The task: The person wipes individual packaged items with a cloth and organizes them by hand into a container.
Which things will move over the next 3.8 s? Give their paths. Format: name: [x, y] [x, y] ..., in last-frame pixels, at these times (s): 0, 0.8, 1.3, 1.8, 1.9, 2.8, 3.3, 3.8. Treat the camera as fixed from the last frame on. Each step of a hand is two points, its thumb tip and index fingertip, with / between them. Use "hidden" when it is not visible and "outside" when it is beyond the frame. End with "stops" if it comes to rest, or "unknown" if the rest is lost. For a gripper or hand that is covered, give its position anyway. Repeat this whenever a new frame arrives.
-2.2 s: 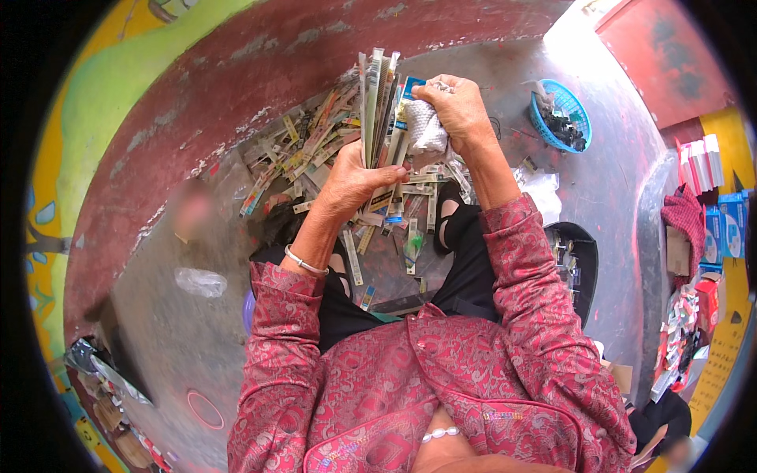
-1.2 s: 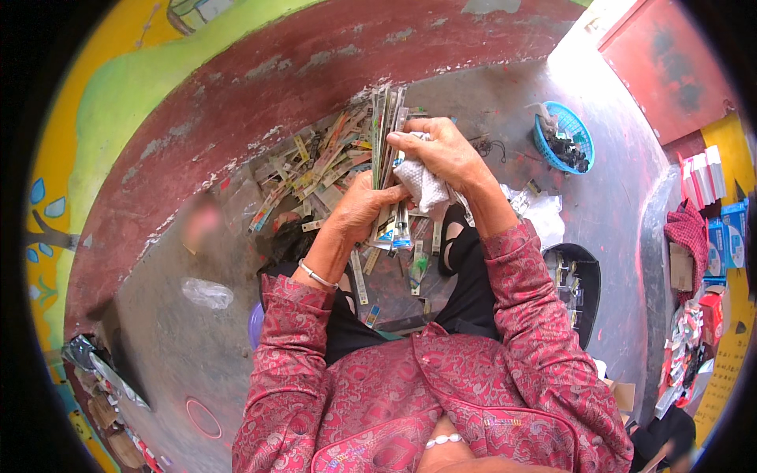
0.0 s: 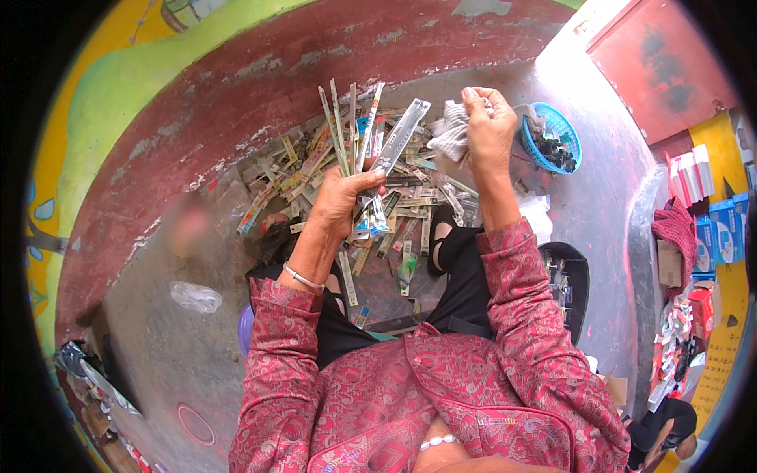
bundle of slim packaged pen refills: [358, 154] [345, 151] [358, 152] [353, 152] [351, 151] [328, 147] [361, 156] [349, 146]
white knitted cloth: [451, 130] [395, 158] [419, 170] [445, 145] [443, 145] [420, 149] [406, 151] [434, 162]
silver and black refill packet: [399, 140] [383, 126] [394, 147] [428, 112] [421, 118] [348, 160] [384, 131] [405, 155]
left hand: [382, 173]/[379, 163] [373, 159]/[372, 158] [380, 163]/[383, 164] [373, 159]/[377, 161] [372, 156]/[379, 157] [347, 158]/[361, 157] [383, 171]/[387, 171] [363, 160]/[372, 157]
right hand: [462, 91]/[460, 93] [384, 134]/[394, 135] [400, 117]/[394, 116] [457, 89]/[451, 91] [453, 92]/[450, 98] [372, 195]/[353, 186] [414, 114]/[417, 107] [416, 125]/[417, 127]

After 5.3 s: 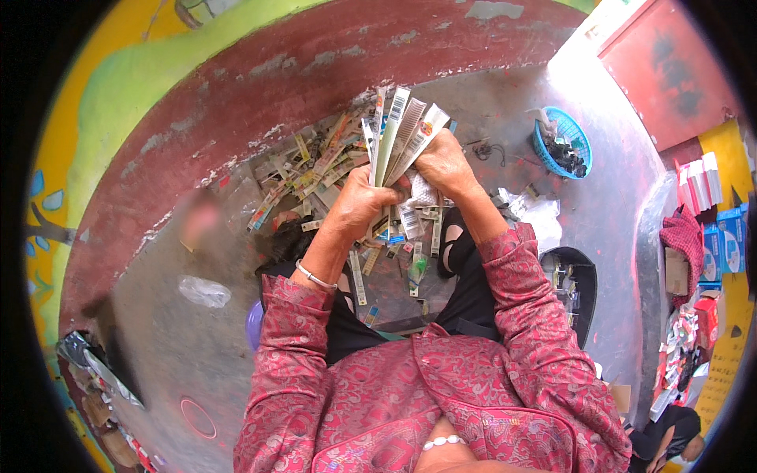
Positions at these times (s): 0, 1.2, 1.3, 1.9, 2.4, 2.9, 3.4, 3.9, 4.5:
bundle of slim packaged pen refills: [393, 148] [378, 155] [381, 151] [383, 161] [370, 163] [338, 152] [340, 141] [351, 150] [358, 152]
white knitted cloth: [419, 195] [451, 167] [445, 167] [416, 150] [431, 153] [447, 171] [401, 210] [419, 214] [423, 224]
white barcoded refill packet: [418, 143] [423, 148] [421, 149] [429, 139] [404, 158] [410, 90] [369, 138] [382, 144] [373, 159]
left hand: [402, 197]/[407, 183] [379, 152]/[401, 163] [392, 166]/[407, 163] [401, 191]/[404, 182] [384, 185]/[389, 183] [347, 151]/[361, 141] [371, 165]/[375, 149] [375, 172]/[372, 162] [383, 177]/[375, 171]
right hand: [407, 146]/[400, 139] [447, 117]/[444, 122] [438, 120]/[437, 126] [409, 130]/[420, 125] [437, 139]/[428, 124] [439, 131]/[436, 132] [390, 171]/[392, 175] [397, 179]/[395, 181] [390, 190]/[395, 193]

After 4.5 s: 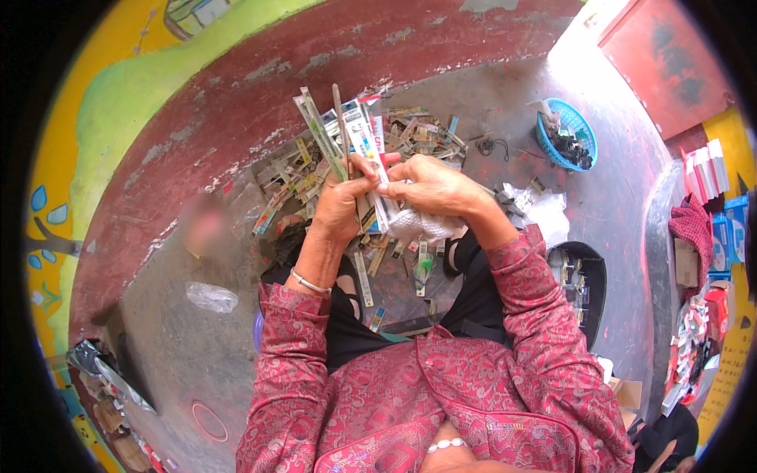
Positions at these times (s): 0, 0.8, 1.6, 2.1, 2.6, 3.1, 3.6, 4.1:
bundle of slim packaged pen refills: [352, 154] [393, 172] [374, 155] [375, 154] [376, 155] [374, 171] [372, 161] [357, 165]
white knitted cloth: [422, 225] [427, 133] [430, 170] [439, 158] [444, 164] [406, 145] [458, 160] [459, 143]
brown refill packet: hidden hidden [376, 130] [420, 128] [415, 136] [400, 179] [409, 150] [406, 129]
left hand: [378, 178]/[370, 172] [400, 209]/[399, 202] [393, 182]/[396, 154] [391, 170]/[399, 162] [394, 173]/[404, 167] [391, 189]/[397, 184] [384, 174]/[394, 176] [365, 152]/[376, 149]
right hand: [387, 191]/[393, 193] [438, 112]/[442, 95] [410, 127]/[412, 130] [438, 111]/[428, 111] [434, 116]/[427, 118] [419, 109]/[425, 105] [443, 108]/[439, 112] [465, 98]/[460, 100]

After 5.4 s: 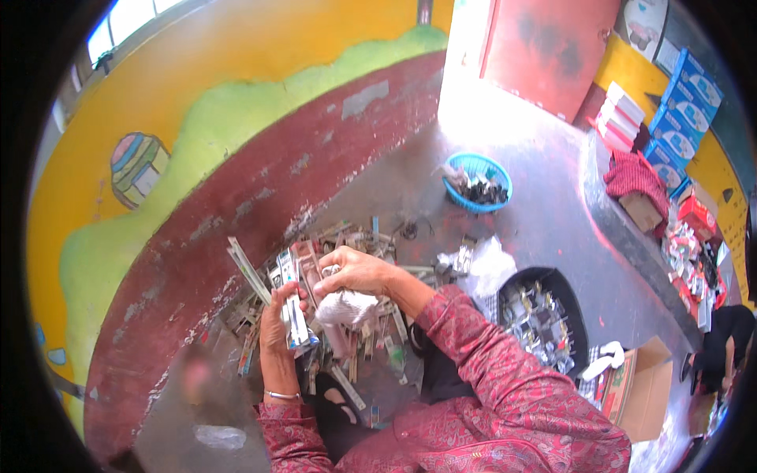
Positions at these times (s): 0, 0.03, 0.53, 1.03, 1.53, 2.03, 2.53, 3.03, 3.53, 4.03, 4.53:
bundle of slim packaged pen refills: [287, 293] [287, 292] [307, 297] [325, 297] [328, 291] [323, 294] [309, 290] [317, 281] [321, 298] [316, 296] [300, 296]
white knitted cloth: [347, 307] [343, 301] [339, 284] [340, 287] [368, 238] [355, 233] [358, 297] [352, 296] [325, 287] [343, 266] [364, 299]
brown refill packet: [317, 290] [316, 285] [322, 269] [322, 250] [341, 287] [347, 298] [330, 290] [336, 309] [343, 328] [329, 295] [305, 289]
left hand: [283, 286]/[300, 285] [291, 286]/[304, 284] [309, 285]/[322, 289] [334, 304]/[330, 282] [346, 307]/[340, 291] [348, 329]/[346, 303] [334, 309]/[332, 290] [345, 301]/[334, 281] [338, 307]/[337, 295] [337, 311]/[340, 303] [312, 292]/[315, 283]
right hand: [321, 291]/[316, 288] [322, 282]/[317, 279] [320, 261]/[321, 264] [323, 261]/[322, 264] [372, 198]/[369, 210] [357, 212]/[362, 210] [324, 274]/[323, 278] [319, 263]/[332, 277] [317, 255]/[324, 255] [340, 220]/[340, 230] [330, 273]/[343, 282]

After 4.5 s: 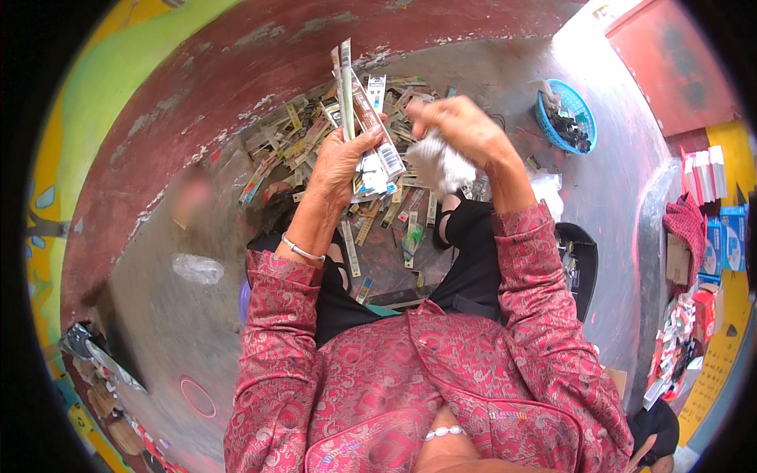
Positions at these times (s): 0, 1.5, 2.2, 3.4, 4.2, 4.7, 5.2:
bundle of slim packaged pen refills: [361, 128] [373, 110] [381, 123] [368, 140] [339, 126] [372, 132] [373, 129]
white knitted cloth: [440, 163] [426, 146] [444, 140] hidden [424, 167] [404, 112] [409, 111]
brown refill packet: [371, 122] [386, 165] [394, 152] hidden hidden hidden hidden
light green refill packet: hidden [385, 97] [412, 112] [393, 139] [358, 119] [392, 168] [389, 129]
white refill packet with green tip: hidden hidden [373, 93] [369, 101] [323, 91] [375, 99] [363, 98]
left hand: [380, 128]/[385, 120] [399, 146]/[403, 134] [395, 134]/[408, 135] [387, 144]/[390, 150] [364, 123]/[365, 119] [395, 149]/[397, 139] [386, 134]/[386, 133]
right hand: [414, 114]/[422, 132] [399, 99]/[403, 104] [427, 88]/[422, 90] [434, 101]/[421, 90] [411, 109]/[408, 117] [406, 97]/[409, 75] [419, 94]/[415, 82]

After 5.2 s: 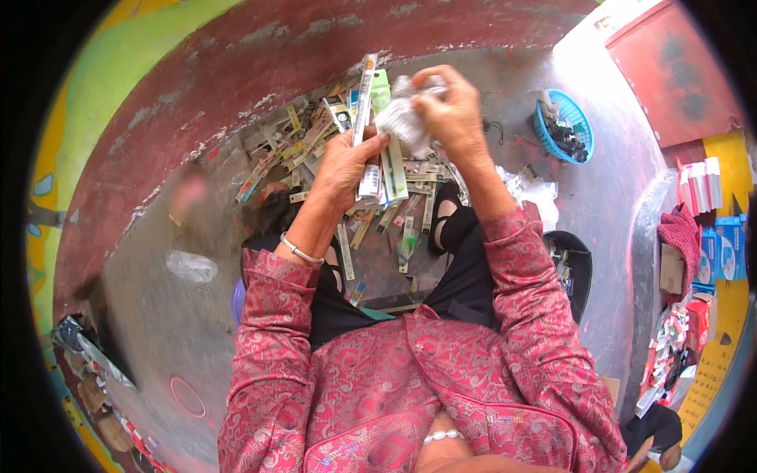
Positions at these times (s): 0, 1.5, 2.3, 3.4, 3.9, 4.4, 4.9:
bundle of slim packaged pen refills: [371, 132] [338, 121] [354, 108] [378, 122] [376, 138] [350, 115] [332, 131]
white knitted cloth: [408, 115] [414, 184] [426, 196] [424, 152] [454, 137] [476, 132] [424, 157]
light green refill packet: [388, 132] [372, 115] [364, 110] [379, 101] [384, 108] [352, 87] hidden
white refill packet with green tip: [363, 101] [302, 97] [328, 86] [408, 115] [428, 108] [406, 101] [357, 110]
left hand: [385, 137]/[384, 137] [350, 123]/[354, 116] [376, 143]/[389, 122] [403, 167]/[405, 155] [360, 106]/[403, 133] [361, 117]/[373, 131] [309, 96]/[345, 96]
right hand: [419, 99]/[415, 86] [382, 151]/[383, 159] [388, 162]/[392, 171] [403, 109]/[398, 110] [449, 80]/[437, 77] [461, 85]/[459, 90] [418, 105]/[418, 117]

